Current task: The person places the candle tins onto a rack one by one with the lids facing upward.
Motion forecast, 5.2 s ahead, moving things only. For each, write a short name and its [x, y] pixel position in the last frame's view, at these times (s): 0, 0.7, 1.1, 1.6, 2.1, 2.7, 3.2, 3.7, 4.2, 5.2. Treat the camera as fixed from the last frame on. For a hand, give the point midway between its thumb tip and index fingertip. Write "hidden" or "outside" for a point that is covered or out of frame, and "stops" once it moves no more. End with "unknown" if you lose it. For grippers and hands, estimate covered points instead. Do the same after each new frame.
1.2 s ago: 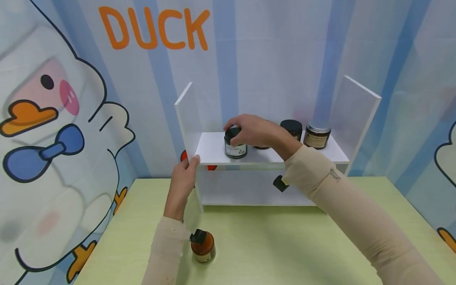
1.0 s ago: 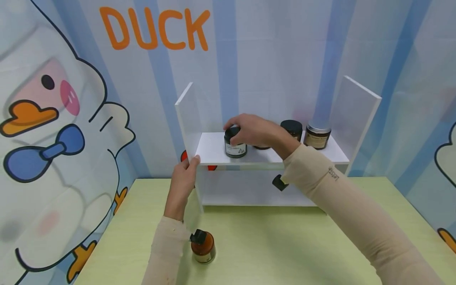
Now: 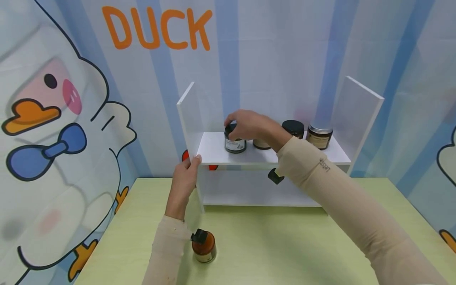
right hand: [226, 133] [227, 131] [228, 130] [227, 130] [229, 128] [235, 127] [239, 145] [242, 160] [241, 178] [230, 211]

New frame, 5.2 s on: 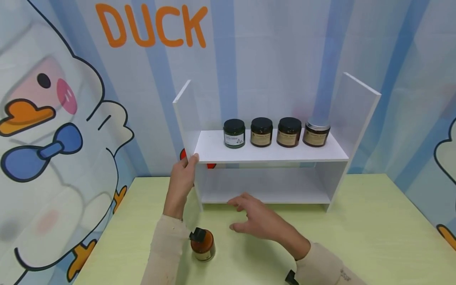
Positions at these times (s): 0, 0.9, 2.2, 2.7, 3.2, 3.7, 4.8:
amber candle jar with silver lid: [203, 245] [203, 245] [204, 244] [206, 244] [215, 243] [223, 243] [238, 243]
right hand: [228, 209] [214, 232] [200, 232] [201, 240] [210, 239] [219, 239] [233, 238]

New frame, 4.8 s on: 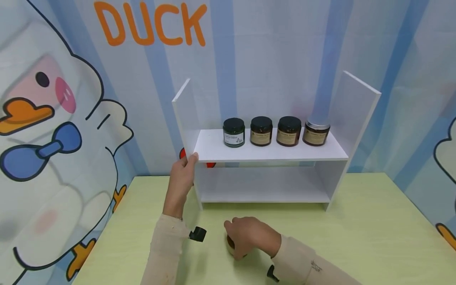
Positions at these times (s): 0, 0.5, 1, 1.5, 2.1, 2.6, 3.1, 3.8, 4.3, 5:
amber candle jar with silver lid: [237, 242] [241, 243] [242, 244] [244, 245] [244, 245] [246, 245] [248, 243] [249, 243] [249, 241] [246, 241]
right hand: [233, 237] [237, 238] [238, 241] [240, 243] [241, 242] [243, 242] [245, 241] [246, 238] [243, 235] [239, 235]

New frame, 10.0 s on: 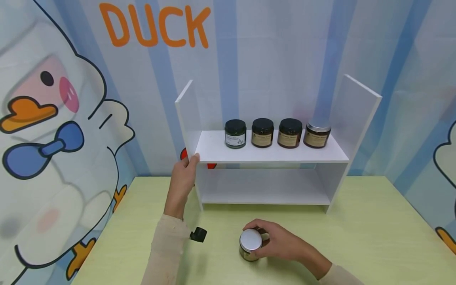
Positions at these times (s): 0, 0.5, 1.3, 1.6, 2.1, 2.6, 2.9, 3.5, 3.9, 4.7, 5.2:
amber candle jar with silver lid: [251, 245] [250, 243] [251, 238] [253, 233] [254, 225] [253, 217] [253, 211] [253, 200] [252, 194] [250, 182] [250, 177]
right hand: [244, 234] [244, 232] [244, 225] [245, 221] [248, 213] [247, 205] [248, 198] [248, 189] [247, 184] [245, 173] [246, 167]

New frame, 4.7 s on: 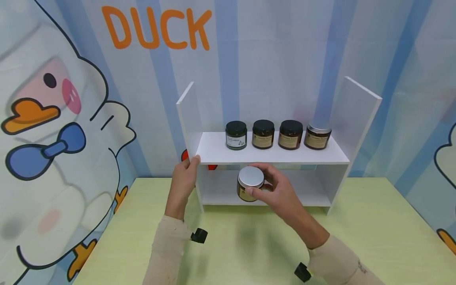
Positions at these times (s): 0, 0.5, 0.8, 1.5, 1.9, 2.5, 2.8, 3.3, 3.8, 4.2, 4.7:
amber candle jar with silver lid: [251, 184] [251, 178] [251, 174] [255, 160] [254, 159] [253, 156] [251, 154] [248, 153] [245, 151] [243, 150] [236, 150]
right hand: [246, 174] [247, 169] [247, 165] [251, 153] [251, 151] [249, 147] [247, 147] [244, 144] [241, 143] [238, 143] [232, 142]

